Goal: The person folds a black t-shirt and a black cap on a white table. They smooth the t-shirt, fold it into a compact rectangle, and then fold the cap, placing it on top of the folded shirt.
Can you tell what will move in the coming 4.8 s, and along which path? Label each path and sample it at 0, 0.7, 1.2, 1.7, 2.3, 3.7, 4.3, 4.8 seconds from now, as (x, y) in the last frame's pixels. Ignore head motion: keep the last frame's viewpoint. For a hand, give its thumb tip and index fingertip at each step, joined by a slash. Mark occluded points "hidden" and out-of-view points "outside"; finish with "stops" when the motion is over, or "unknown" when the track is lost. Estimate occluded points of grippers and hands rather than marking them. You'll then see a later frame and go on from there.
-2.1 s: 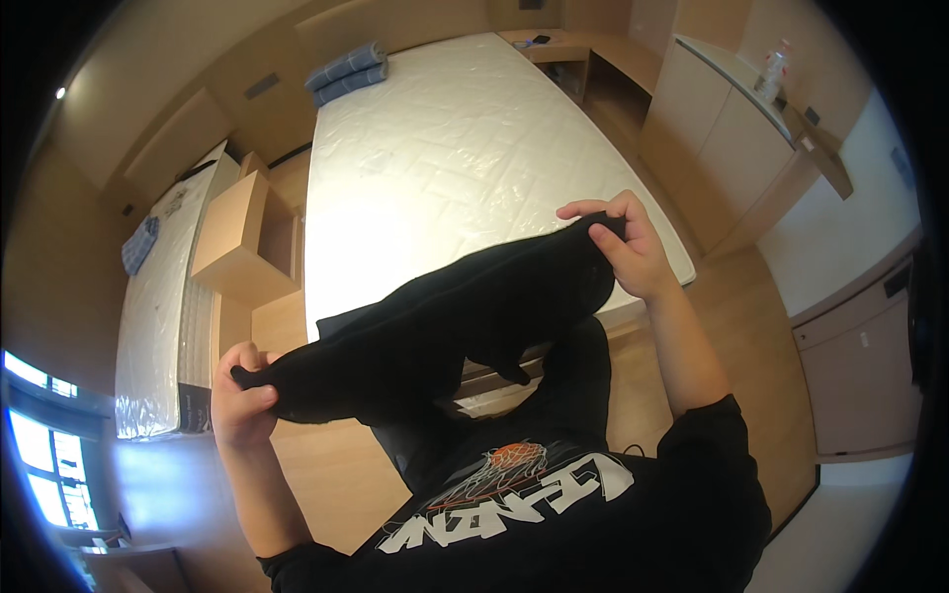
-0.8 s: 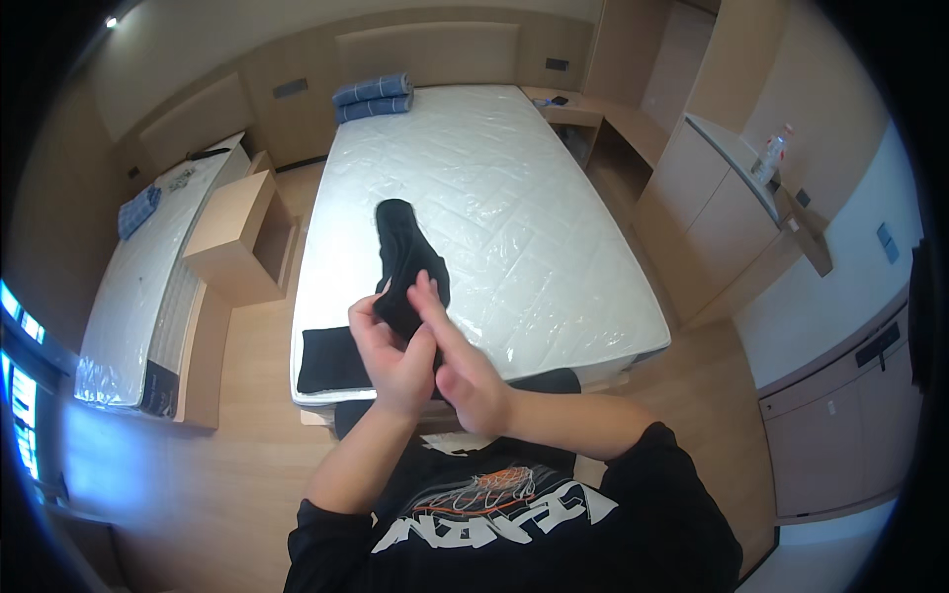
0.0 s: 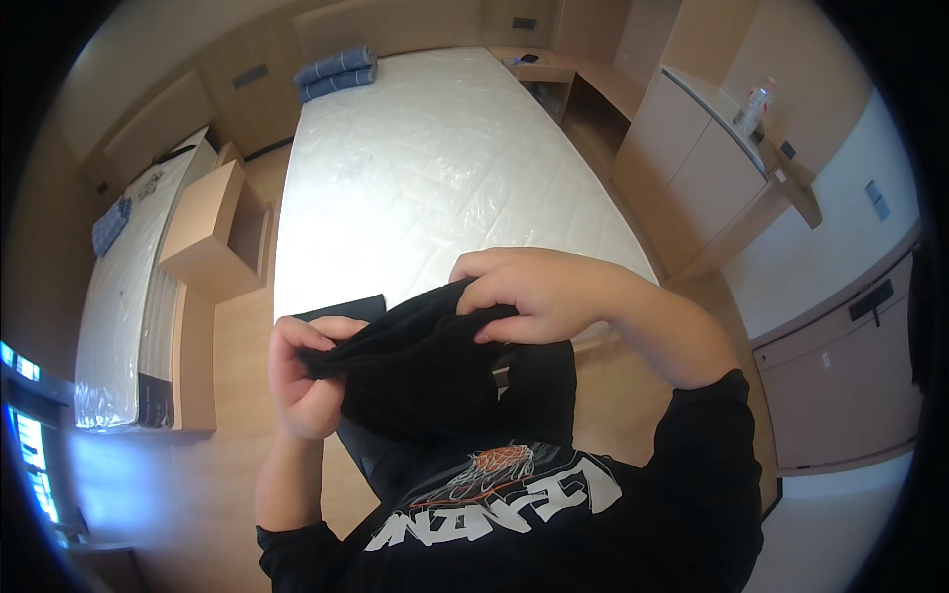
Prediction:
black shorts: (418, 363) (421, 337) (435, 342) (517, 278) (547, 297) (499, 300) (495, 305) (490, 308)
left hand: (340, 361)/(321, 342) (378, 325)/(383, 281) (403, 343)/(384, 305) (436, 373)/(427, 366) (407, 388)/(402, 381) (414, 365)/(405, 367) (431, 375)/(423, 380) (448, 373)/(447, 373)
right hand: (492, 340)/(475, 318) (451, 334)/(433, 275) (465, 326)/(458, 287) (591, 234)/(568, 176) (636, 229)/(630, 202) (545, 335)/(554, 323) (542, 348)/(538, 340) (552, 345)/(544, 343)

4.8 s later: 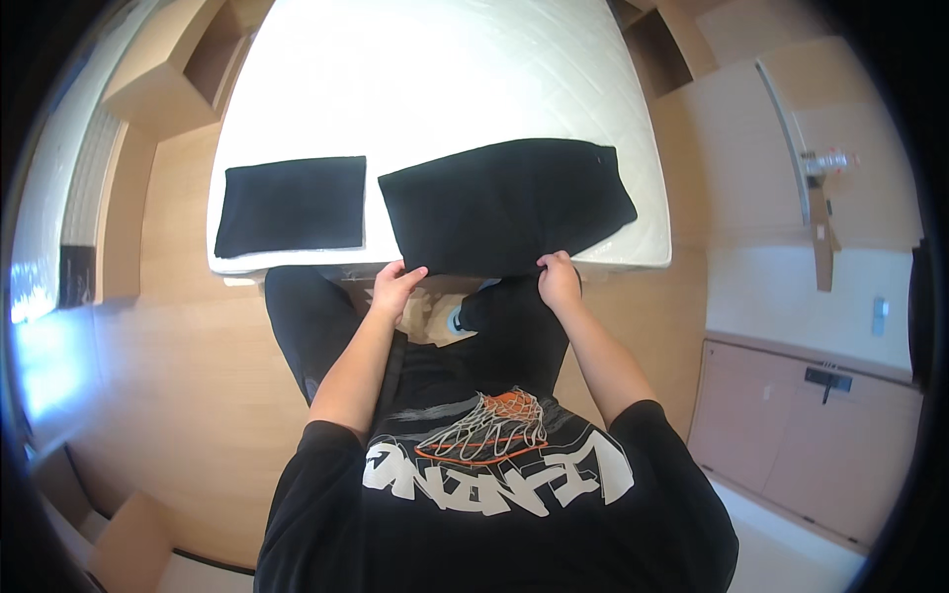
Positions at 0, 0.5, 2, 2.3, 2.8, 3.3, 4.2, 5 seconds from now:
black shorts: (497, 205) (489, 234) (486, 224) (491, 229) (491, 226) (472, 223) (473, 214) (512, 211)
left hand: (425, 269)/(422, 268) (449, 271)/(448, 267) (475, 300)/(468, 307) (470, 301)/(455, 291) (464, 299)/(461, 294) (444, 295)/(441, 293) (409, 274)/(408, 266) (390, 261)/(382, 270)
right hand: (550, 269)/(541, 264) (469, 214)/(468, 206) (423, 196)/(414, 195) (422, 189)/(406, 204) (415, 183)/(408, 190) (397, 169)/(398, 171) (417, 149)/(423, 144) (614, 197)/(636, 211)

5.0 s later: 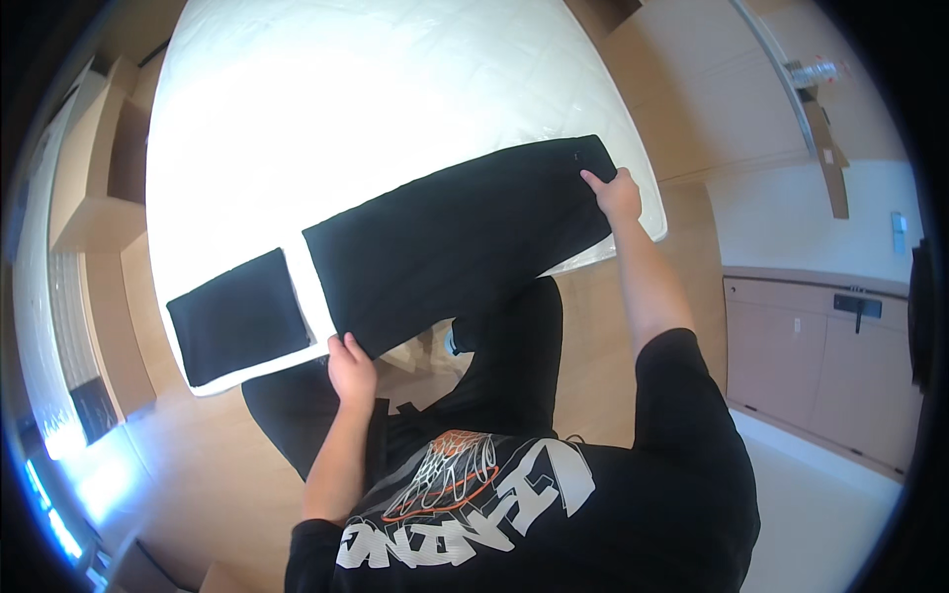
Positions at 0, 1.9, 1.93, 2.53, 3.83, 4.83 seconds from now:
left hand: (349, 334)/(347, 341) (360, 316)/(358, 320) (358, 316)/(357, 320) (355, 318)/(355, 325) (317, 262)/(304, 261) (364, 337)/(359, 340)
right hand: (580, 177)/(612, 184) (485, 293)/(473, 287) (485, 291)/(473, 282) (478, 284)/(469, 275) (472, 294)/(471, 297) (463, 298)/(456, 299)

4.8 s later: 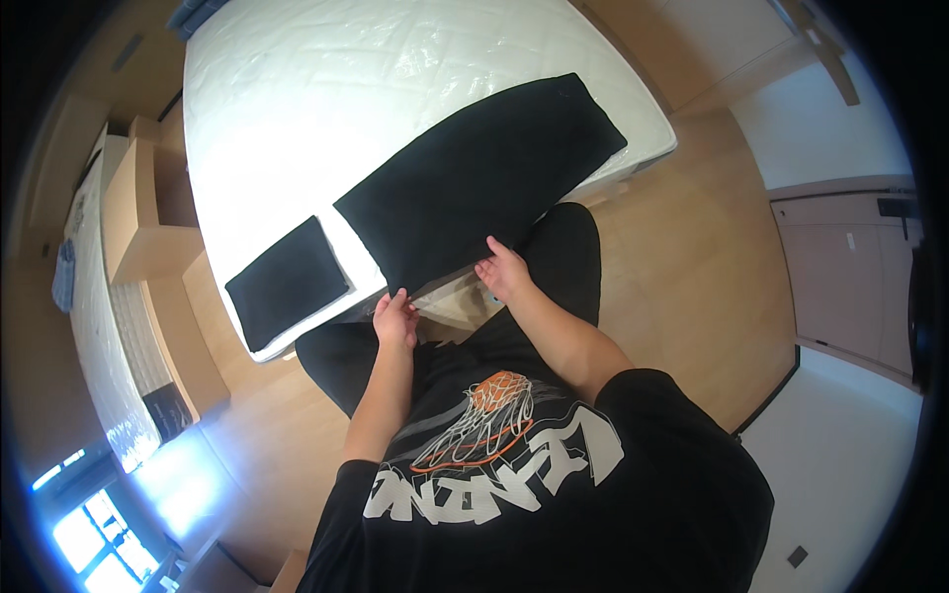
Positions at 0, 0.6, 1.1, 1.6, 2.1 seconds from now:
left hand: (403, 288)/(399, 291) (408, 294)/(398, 291) (419, 285)/(408, 282) (425, 281)/(423, 285) (413, 287)/(412, 279)
right hand: (489, 238)/(484, 242) (515, 223)/(518, 224) (531, 224)/(522, 218) (534, 234)/(528, 232) (531, 240)/(533, 241)

